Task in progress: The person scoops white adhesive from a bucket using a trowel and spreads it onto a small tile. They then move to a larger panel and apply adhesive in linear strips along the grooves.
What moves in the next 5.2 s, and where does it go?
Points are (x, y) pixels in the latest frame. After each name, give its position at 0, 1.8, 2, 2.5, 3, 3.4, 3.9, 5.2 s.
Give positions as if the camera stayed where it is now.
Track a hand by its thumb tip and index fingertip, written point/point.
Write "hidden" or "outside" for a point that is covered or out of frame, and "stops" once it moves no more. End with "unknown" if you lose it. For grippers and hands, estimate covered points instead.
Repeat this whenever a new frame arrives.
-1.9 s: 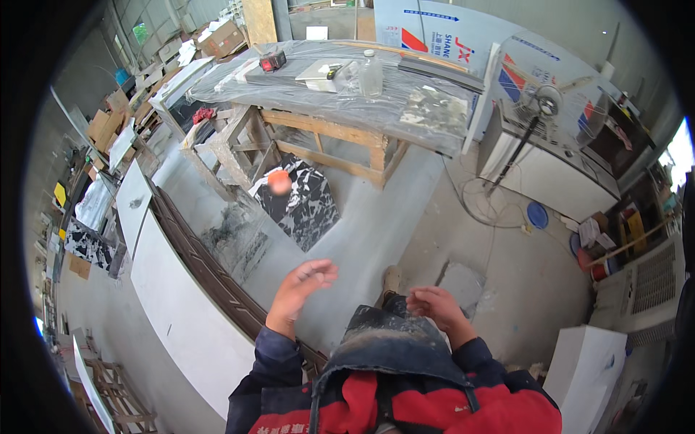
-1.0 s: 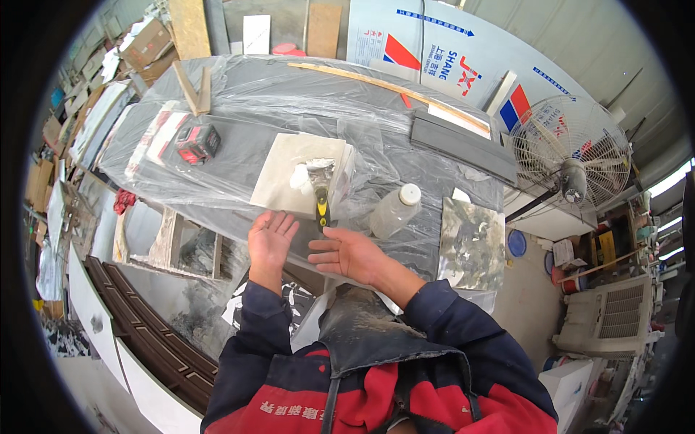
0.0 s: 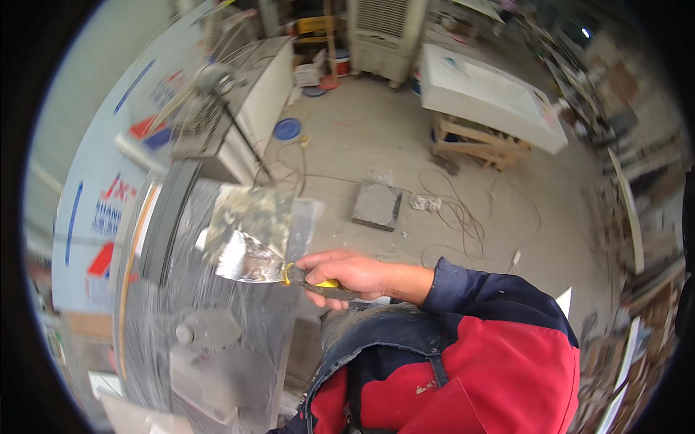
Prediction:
square beige tile: (141, 419) (592, 157) (599, 155) (598, 131) (585, 114) (568, 84) (545, 59) (481, 19)
putty knife with black and yellow handle: (287, 273) (591, 182) (601, 170) (603, 157) (595, 124) (581, 98) (562, 71) (487, 19)
left hand: (175, 405)/(166, 389) (585, 153)/(586, 152) (594, 150)/(594, 148) (597, 132)/(594, 129) (584, 108)/(583, 109) (572, 84)/(570, 83) (550, 61)/(547, 59) (487, 20)/(482, 20)
right hand: (308, 277)/(285, 277) (600, 181)/(596, 177) (609, 170)/(604, 167) (610, 155)/(604, 153) (602, 124)/(599, 121) (588, 100)/(585, 96) (570, 73)/(567, 70) (493, 18)/(490, 15)

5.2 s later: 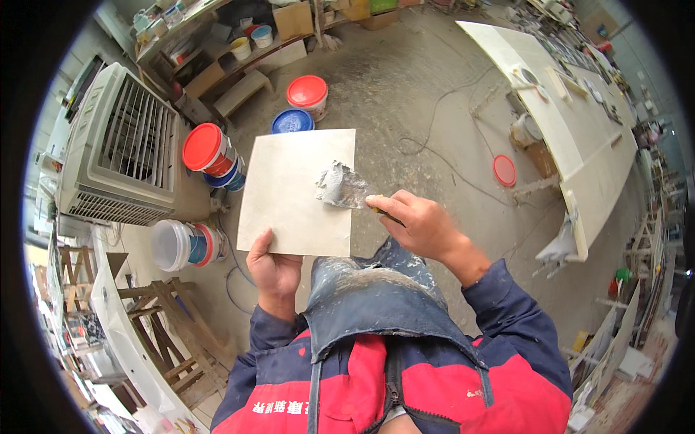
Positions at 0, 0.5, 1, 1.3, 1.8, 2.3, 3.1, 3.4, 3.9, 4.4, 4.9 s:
square beige tile: (298, 193) (284, 99) (270, 37) (267, 12) (222, 35) (356, 29) (346, 48) (329, 77) (343, 90) (340, 84) (329, 69)
putty knife with black and yellow handle: (366, 200) (356, 78) (354, 31) outside (281, 24) (258, 38) (263, 106) (288, 120) (294, 120) (244, 173) (254, 171)
blue bucket lid: (292, 124) (292, 124) (292, 124) (292, 124) (292, 124) (292, 124) (292, 124) (292, 124) (300, 130) (258, 164) (261, 165)
left hand: (268, 231)/(275, 210) (273, 126)/(265, 121) (262, 54)/(259, 52) (255, 22)/(255, 21) (264, 20)/(245, 30) (381, 13)/(377, 27) (347, 31)/(351, 39) (331, 59)/(335, 66) (342, 73)/(346, 80) (338, 69)/(342, 76) (326, 53)/(332, 60)
right hand: (391, 215)/(373, 197) (384, 88)/(364, 79) (367, 35)/(356, 28) outside (286, 18)/(284, 27) (266, 34)/(266, 36) (263, 96)/(260, 100) (282, 114)/(281, 119) (288, 119)/(290, 122) (250, 166)/(246, 167) (254, 166)/(251, 170)

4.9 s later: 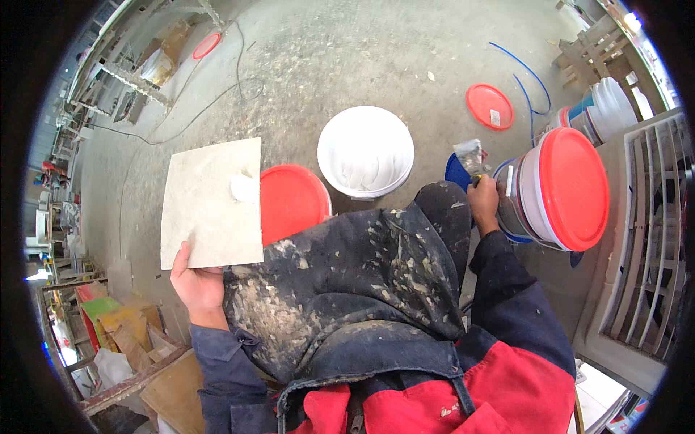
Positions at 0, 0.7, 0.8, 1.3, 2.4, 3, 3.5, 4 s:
square beige tile: (213, 204) (220, 200) (218, 203) (226, 202) (220, 193) (193, 205) (188, 214) (194, 230)
putty knife with black and yellow handle: (476, 171) (386, 136) (387, 137) (379, 155) (258, 209) (255, 213) (322, 209) (311, 244)
left hand: (185, 242)/(193, 223) (201, 229)/(204, 217) (198, 234)/(201, 222) (202, 233)/(206, 223) (203, 220)/(213, 200) (183, 238)/(188, 216) (178, 259)/(179, 237) (182, 268)/(184, 249)
right hand: (472, 182)/(480, 179) (395, 141)/(400, 140) (393, 144)/(398, 145) (379, 160)/(388, 160) (282, 212)/(261, 200) (275, 226)/(258, 209) (331, 228)/(328, 213) (318, 249)/(316, 239)

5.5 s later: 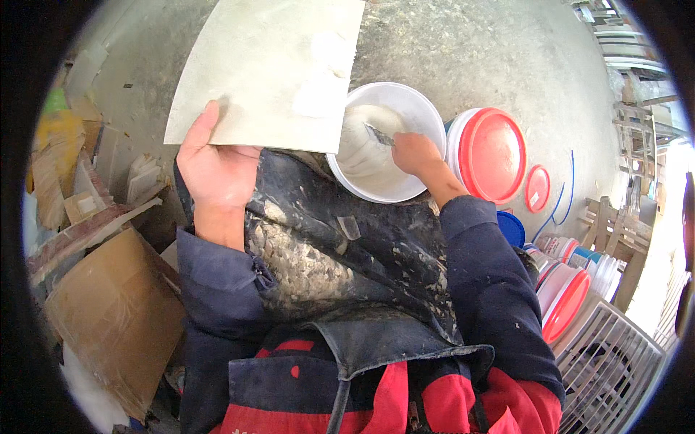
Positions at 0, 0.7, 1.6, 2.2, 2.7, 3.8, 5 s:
square beige tile: (266, 71) (268, 73) (271, 68) (270, 67) (267, 69) (321, 101) (265, 90)
putty knife with black and yellow handle: (389, 140) (368, 173) (438, 157) (391, 148) (357, 159) (415, 118) (376, 147)
left hand: (209, 106)/(224, 81) (206, 107)/(223, 82) (233, 96)/(246, 78) (223, 103)/(234, 77) (216, 106)/(226, 83) (243, 85)/(286, 71) (183, 103)/(215, 81)
right hand: (398, 149)/(401, 149) (368, 175)/(372, 185) (436, 159)/(433, 165) (394, 156)/(394, 162) (358, 158)/(356, 165) (439, 141)/(420, 110) (381, 157)/(380, 159)

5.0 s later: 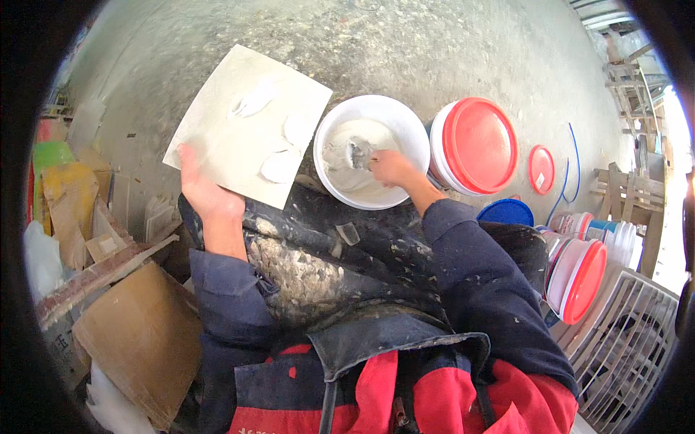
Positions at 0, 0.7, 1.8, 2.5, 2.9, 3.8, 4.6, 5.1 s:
square beige tile: (249, 124) (257, 120) (296, 143) (267, 120) (263, 122) (366, 135) (372, 158) (376, 161)
putty knife with black and yellow handle: (367, 158) (368, 159) (403, 131) (451, 154) (380, 206) (474, 191) (415, 231) (427, 176)
red bucket lid: (480, 145) (480, 145) (480, 145) (479, 139) (392, 142) (367, 148) stops
left hand: (181, 145)/(206, 123) (196, 130)/(217, 115) (224, 129)/(266, 110) (198, 137)/(222, 118) (195, 138)/(219, 117) (312, 135)/(329, 123) (348, 196)/(348, 205) (351, 200)/(351, 207)
right hand: (373, 166)/(373, 169) (376, 161)/(369, 159) (432, 153)/(414, 128) (458, 166)/(459, 158) (403, 202)/(397, 195) (472, 204)/(461, 198) (420, 239)/(411, 231) (435, 180)/(429, 173)

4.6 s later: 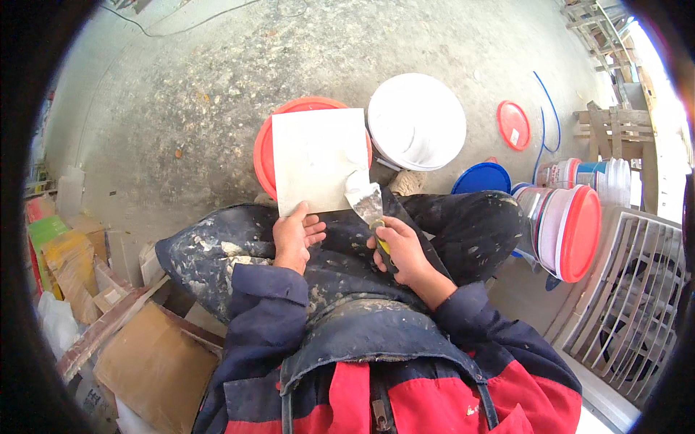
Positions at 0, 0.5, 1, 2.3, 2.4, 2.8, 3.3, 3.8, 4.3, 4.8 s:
putty knife with black and yellow handle: (375, 221) (373, 163) (372, 192) (332, 143) (357, 179) (353, 185) (363, 178) (380, 197) (356, 151) (326, 152)
left hand: (304, 203)/(310, 210) (307, 206)/(312, 211) (309, 200)/(314, 206) stops
right hand: (380, 229)/(372, 222) (379, 166)/(376, 159) (370, 192)/(367, 184) (354, 158)/(339, 150) (372, 184)/(357, 177) (368, 194)/(352, 185) (371, 181)/(355, 173) (385, 204)/(379, 200) (361, 151)/(357, 154) (328, 151)/(326, 153)

